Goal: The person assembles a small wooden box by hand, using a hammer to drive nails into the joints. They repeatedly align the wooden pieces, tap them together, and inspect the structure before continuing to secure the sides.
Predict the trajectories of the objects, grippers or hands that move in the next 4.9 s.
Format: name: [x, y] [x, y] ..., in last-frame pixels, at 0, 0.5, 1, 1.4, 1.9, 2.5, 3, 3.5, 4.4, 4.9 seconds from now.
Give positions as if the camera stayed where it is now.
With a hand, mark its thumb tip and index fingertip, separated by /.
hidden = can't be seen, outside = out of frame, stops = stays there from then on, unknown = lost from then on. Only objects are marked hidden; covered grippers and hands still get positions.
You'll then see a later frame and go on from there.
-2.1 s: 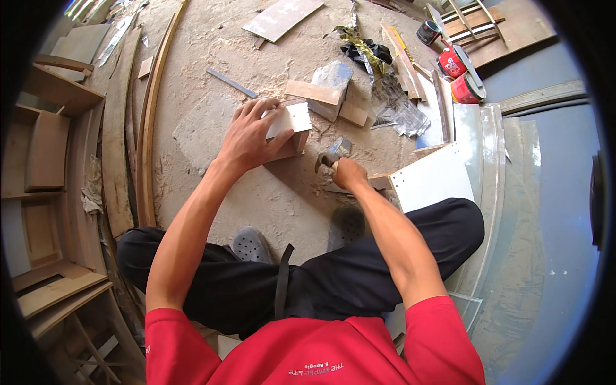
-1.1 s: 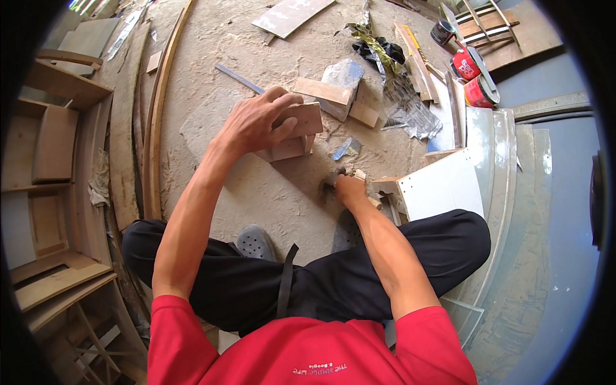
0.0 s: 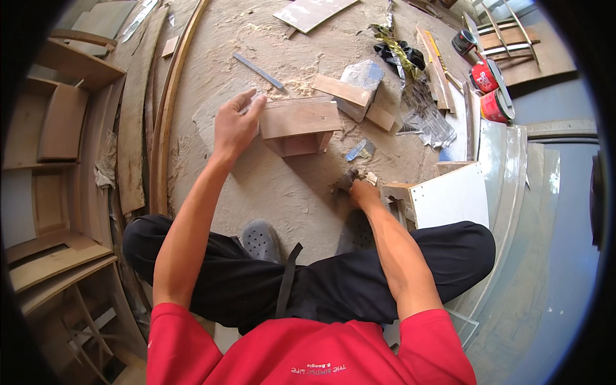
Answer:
claw hammer with wooden handle: [350, 183] [356, 194] stops
rectangular plywood box panel: [299, 117] [305, 119] [303, 117] [299, 113] [300, 113] [300, 117] [299, 116] [306, 118] [311, 124] [309, 123]
left hand: [264, 102]/[256, 93] [262, 122]/[261, 124] [267, 122]/[266, 121] [264, 119]/[264, 118] [265, 116]/[263, 114] [263, 114]/[262, 116] [264, 115]/[261, 117] [293, 115]/[293, 99] [302, 128]/[301, 121] [303, 130]/[306, 120]
right hand: [352, 193]/[355, 189] [348, 111]/[349, 122] [331, 113]/[335, 120] [328, 112]/[332, 118] [332, 112]/[334, 115] [335, 113]/[335, 118] [335, 113]/[334, 118] [331, 115]/[332, 118] [417, 126]/[414, 122] [413, 118]/[414, 116]

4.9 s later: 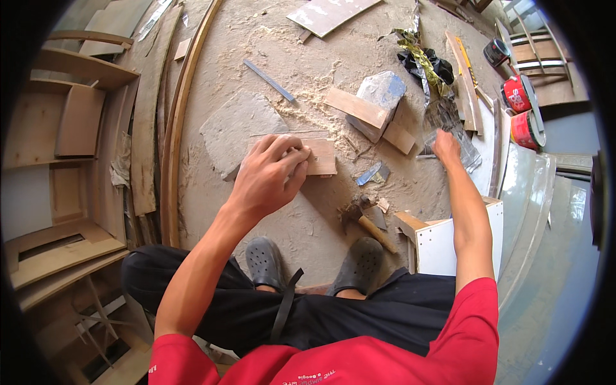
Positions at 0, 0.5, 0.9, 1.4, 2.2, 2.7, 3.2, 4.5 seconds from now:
claw hammer with wooden handle: [364, 220] [364, 220] [364, 220] [364, 220] [364, 220] [364, 220] [361, 211] [343, 153]
rectangular plywood box panel: [310, 156] [318, 150] [318, 150] [322, 151] [324, 155] [321, 150] stops
small metal nail: hidden [360, 117] [336, 131] [329, 131] [330, 127] [329, 128] [329, 126] [334, 126]
left hand: [302, 163]/[307, 152] [310, 158]/[314, 146] [322, 165]/[322, 145] [319, 143]/[318, 127] [328, 137]/[329, 125] [324, 131]/[325, 122] [326, 131]/[325, 120] [324, 136]/[328, 123]
right hand: [439, 138]/[440, 136] [360, 112]/[361, 105] [339, 132]/[341, 124] [334, 131]/[335, 122] [336, 130]/[330, 119] [369, 135]/[366, 126] [369, 215]/[372, 210] [345, 136]/[359, 139]

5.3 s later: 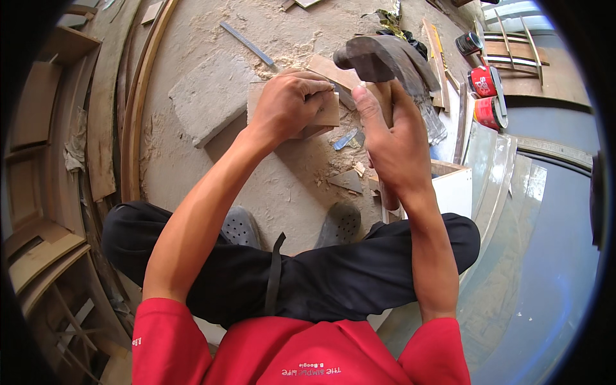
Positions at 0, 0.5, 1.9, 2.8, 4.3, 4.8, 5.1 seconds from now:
claw hammer with wooden handle: [381, 96] [389, 103] [362, 102] [376, 104] [363, 109] [374, 100] [371, 99]
rectangular plywood box panel: [318, 111] [320, 109] [313, 105] [323, 111] [322, 109] [323, 104] [313, 97]
left hand: [328, 95]/[329, 83] [329, 96]/[329, 84] [333, 135]/[319, 77] [328, 97]/[327, 89] [330, 93]/[327, 85] [334, 104]/[329, 82] [317, 127]/[309, 67]
right hand: [356, 94]/[364, 88] [363, 95]/[366, 98] [354, 100]/[362, 103] [361, 100]/[368, 110] [359, 93]/[364, 99] stops

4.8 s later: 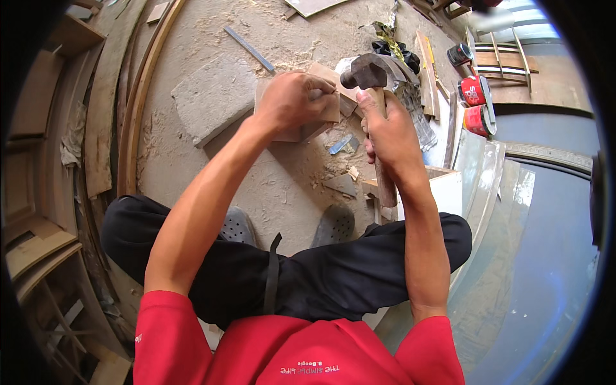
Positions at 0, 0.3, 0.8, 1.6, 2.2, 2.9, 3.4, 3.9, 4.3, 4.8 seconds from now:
claw hammer with wooden handle: [375, 99] [374, 97] [364, 101] [360, 107] [391, 99] [378, 96] [362, 99] [386, 100] [420, 105] [380, 131]
rectangular plywood box panel: [322, 108] [313, 101] [313, 105] [315, 103] [314, 104] [316, 101] [315, 101] [313, 99] [313, 100] [301, 98]
left hand: [333, 108]/[328, 88] [316, 129]/[310, 73] [321, 136]/[312, 79] [321, 132]/[309, 78] [318, 129]/[311, 78] [315, 125]/[311, 75] [315, 127]/[311, 75] [314, 126]/[308, 70] [331, 134]/[319, 73] [323, 135]/[324, 73]
right hand: [361, 94]/[362, 105] [360, 93]/[362, 104] [353, 95]/[358, 102] [353, 98]/[360, 98] [368, 90]/[364, 101] [359, 88]/[362, 99] [348, 92]/[353, 107] [371, 92]/[374, 112] [413, 108]/[421, 132] [387, 156]/[386, 150]

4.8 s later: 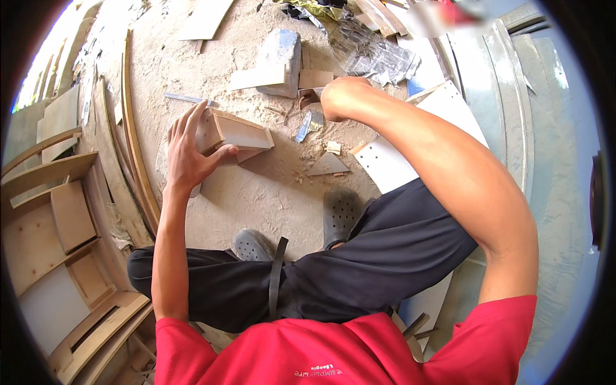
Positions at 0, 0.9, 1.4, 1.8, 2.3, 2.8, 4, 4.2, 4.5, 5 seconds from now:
claw hammer with wooden handle: [318, 95] [403, 72] [401, 77] [404, 78] [405, 75] [367, 44] [277, 106] [273, 109] [258, 114] [238, 137]
rectangular plywood box panel: [204, 133] [192, 151] [192, 151] [192, 151] [192, 151] [192, 151] [216, 138] stops
left hand: [238, 149]/[203, 101] [334, 62]/[326, 58] [355, 55]/[351, 53] [351, 56]/[350, 59] [352, 82]/[348, 83] [228, 138]/[227, 127] [227, 139]/[228, 133] stops
right hand: [339, 117]/[342, 109] [413, 86]/[414, 92] [400, 86]/[411, 91] [401, 87]/[414, 89] [402, 83]/[418, 84] [361, 54]/[382, 54] [253, 116]/[288, 114] [250, 119]/[285, 115] [235, 127]/[270, 123] [217, 153]/[245, 146]

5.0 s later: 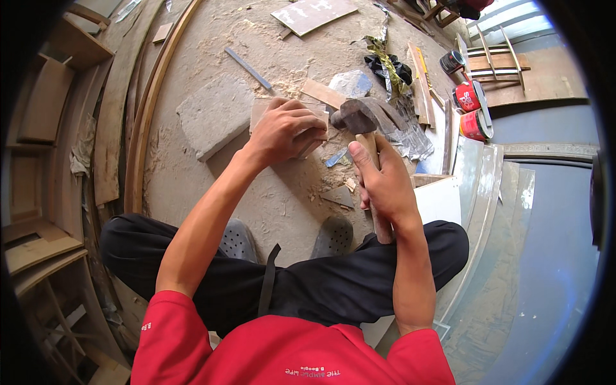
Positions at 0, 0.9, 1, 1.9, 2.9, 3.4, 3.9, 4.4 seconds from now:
claw hammer with wooden handle: [367, 142] [359, 144] [366, 142] [362, 142] [383, 133] [354, 139] [347, 150] [353, 145]
rectangular plywood box panel: [298, 125] [297, 125] [299, 124] [313, 123] stops
left hand: [321, 136]/[322, 129] [321, 138]/[322, 128] [322, 138]/[323, 128] [313, 149]/[305, 103] [315, 145]/[306, 103] [315, 146]/[307, 104] [314, 149]/[309, 107] [314, 144]/[305, 103]
right hand: [353, 143]/[353, 150] [343, 146]/[347, 153] [347, 145]/[352, 146] [348, 140]/[349, 152] [357, 135]/[360, 143] [335, 141]/[339, 155] [337, 136]/[343, 152] [339, 140]/[347, 157]

